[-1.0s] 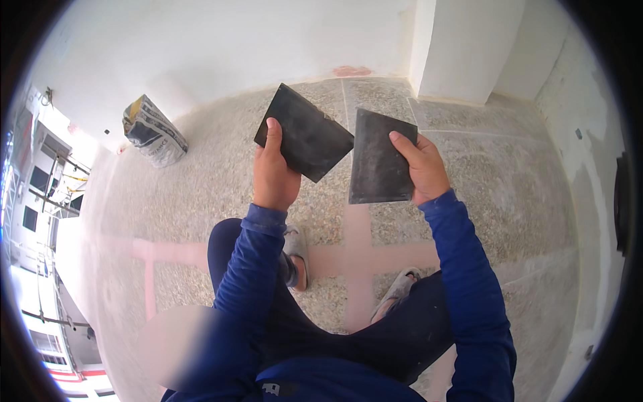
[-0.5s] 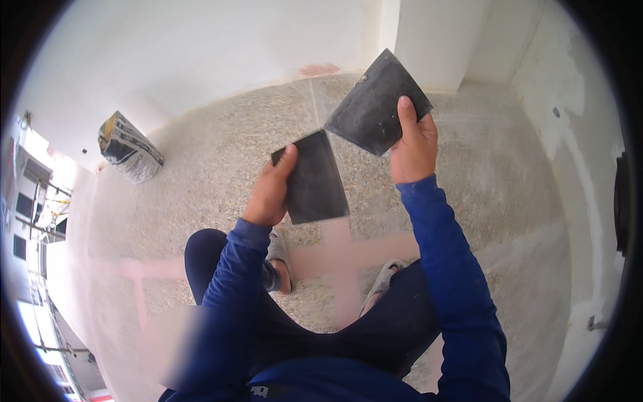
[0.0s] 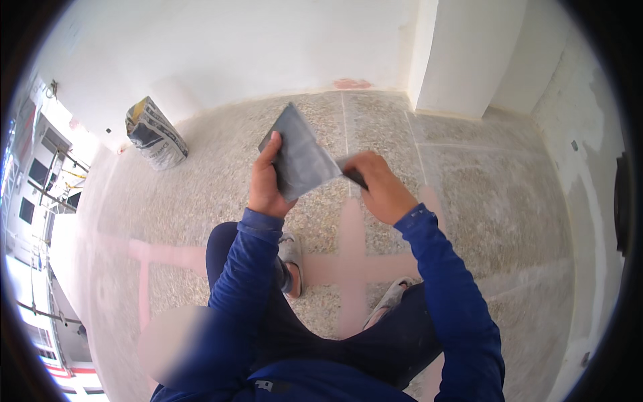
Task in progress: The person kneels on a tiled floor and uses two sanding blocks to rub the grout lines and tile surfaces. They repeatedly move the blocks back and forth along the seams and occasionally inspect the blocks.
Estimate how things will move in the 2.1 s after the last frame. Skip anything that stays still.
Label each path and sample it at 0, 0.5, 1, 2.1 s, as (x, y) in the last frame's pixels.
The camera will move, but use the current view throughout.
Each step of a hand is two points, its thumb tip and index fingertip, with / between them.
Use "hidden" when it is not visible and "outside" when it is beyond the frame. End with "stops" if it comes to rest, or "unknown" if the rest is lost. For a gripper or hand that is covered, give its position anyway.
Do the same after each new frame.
dark rectangular scraper blade: (299, 154) (310, 157) (328, 178) (193, 152)
dark rectangular scraper blade: (353, 174) (342, 158) (383, 194) (314, 184)
left hand: (276, 134)/(296, 134) (294, 142)/(302, 144) (315, 150)/(333, 157) (169, 155)/(174, 141)
right hand: (369, 184)/(352, 170) (351, 172)/(341, 153) (382, 167)/(369, 162) (313, 178)/(319, 176)

